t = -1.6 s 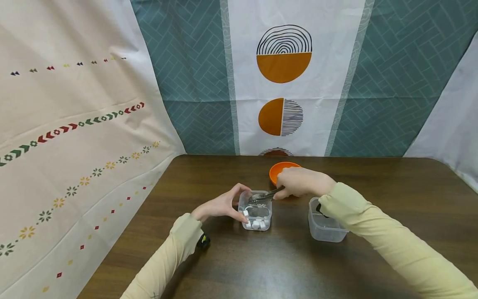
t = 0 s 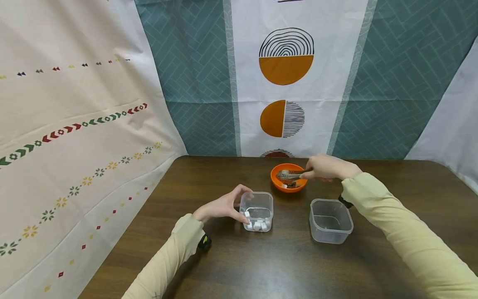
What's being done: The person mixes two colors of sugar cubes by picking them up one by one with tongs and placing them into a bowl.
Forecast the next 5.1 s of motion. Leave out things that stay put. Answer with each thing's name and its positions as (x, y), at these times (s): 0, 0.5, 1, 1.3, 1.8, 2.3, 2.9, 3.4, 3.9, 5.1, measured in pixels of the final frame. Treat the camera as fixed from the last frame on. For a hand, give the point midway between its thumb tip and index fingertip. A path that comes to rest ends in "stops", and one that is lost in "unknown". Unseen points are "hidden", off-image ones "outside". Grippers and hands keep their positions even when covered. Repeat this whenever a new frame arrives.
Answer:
metal tongs: (294, 175) (294, 173) (286, 178) (279, 184) (269, 199) (264, 201) (261, 204) (260, 204) (268, 195) (296, 175)
white sugar cube: (247, 213) (247, 213) (247, 213) (247, 213) (247, 213) hidden hidden (248, 210) (250, 199) (280, 174)
right hand: (305, 180) (303, 179) (299, 183) (296, 190) (280, 204) (273, 205) (268, 206) (269, 206) (281, 199) (307, 180)

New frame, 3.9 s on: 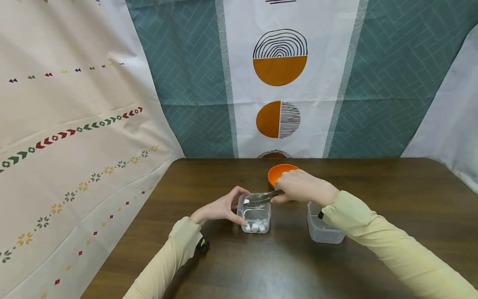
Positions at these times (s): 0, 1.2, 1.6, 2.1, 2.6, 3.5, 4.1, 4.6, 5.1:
metal tongs: (264, 197) (292, 175) (292, 175) (293, 175) (279, 181) (264, 204) (263, 206) (261, 203) (260, 203)
white sugar cube: (246, 201) (276, 175) (275, 178) hidden hidden hidden hidden hidden hidden
right hand: (277, 201) (303, 181) (302, 180) (301, 180) (293, 186) (277, 205) (277, 203) (275, 201) (273, 199)

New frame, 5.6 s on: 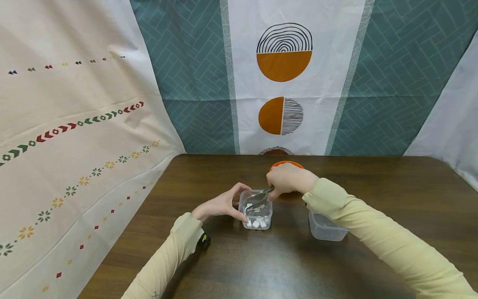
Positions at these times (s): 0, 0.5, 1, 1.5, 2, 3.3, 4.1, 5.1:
metal tongs: (261, 198) (261, 203) (260, 202) (264, 197) (280, 181) (293, 174) (270, 192) (260, 201)
white sugar cube: (249, 205) (250, 207) (249, 207) (248, 201) (261, 181) hidden hidden hidden
right hand: (272, 197) (266, 200) (267, 200) (277, 199) (295, 185) (305, 179) (283, 196) (270, 204)

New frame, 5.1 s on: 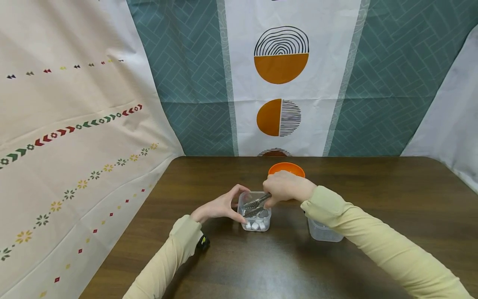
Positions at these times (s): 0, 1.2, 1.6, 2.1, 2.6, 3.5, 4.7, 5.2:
metal tongs: (258, 203) (260, 202) (259, 204) (259, 205) (259, 207) (277, 185) (301, 174) (294, 174)
white sugar cube: hidden hidden hidden hidden (248, 211) (260, 189) hidden hidden
right hand: (268, 205) (271, 203) (268, 206) (267, 206) (267, 207) (294, 189) (314, 179) (304, 179)

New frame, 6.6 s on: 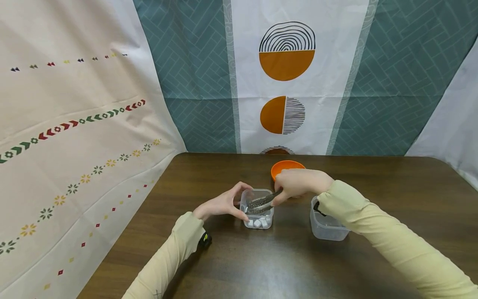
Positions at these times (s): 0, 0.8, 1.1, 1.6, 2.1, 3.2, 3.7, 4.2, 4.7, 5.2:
metal tongs: (266, 200) (261, 207) (261, 204) (260, 204) (262, 205) (277, 182) (295, 171) (305, 173) (308, 173) (296, 173)
white sugar cube: hidden hidden hidden hidden (251, 208) (260, 188) (280, 170) (291, 172) hidden hidden
right hand: (279, 202) (274, 207) (274, 204) (271, 205) (273, 206) (294, 186) (310, 176) (319, 177) (321, 178) (308, 178)

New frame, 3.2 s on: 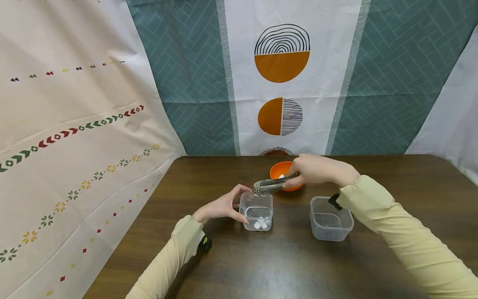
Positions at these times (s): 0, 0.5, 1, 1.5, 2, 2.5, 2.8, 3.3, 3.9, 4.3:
metal tongs: (274, 184) (292, 172) (302, 173) (306, 174) (293, 174) (274, 189) (268, 195) (263, 203) stops
white sugar cube: (257, 190) (277, 172) (289, 173) hidden hidden hidden hidden hidden hidden hidden
right hand: (291, 187) (307, 177) (316, 177) (318, 178) (305, 178) (289, 190) (283, 193) (277, 199) (271, 202) (269, 199)

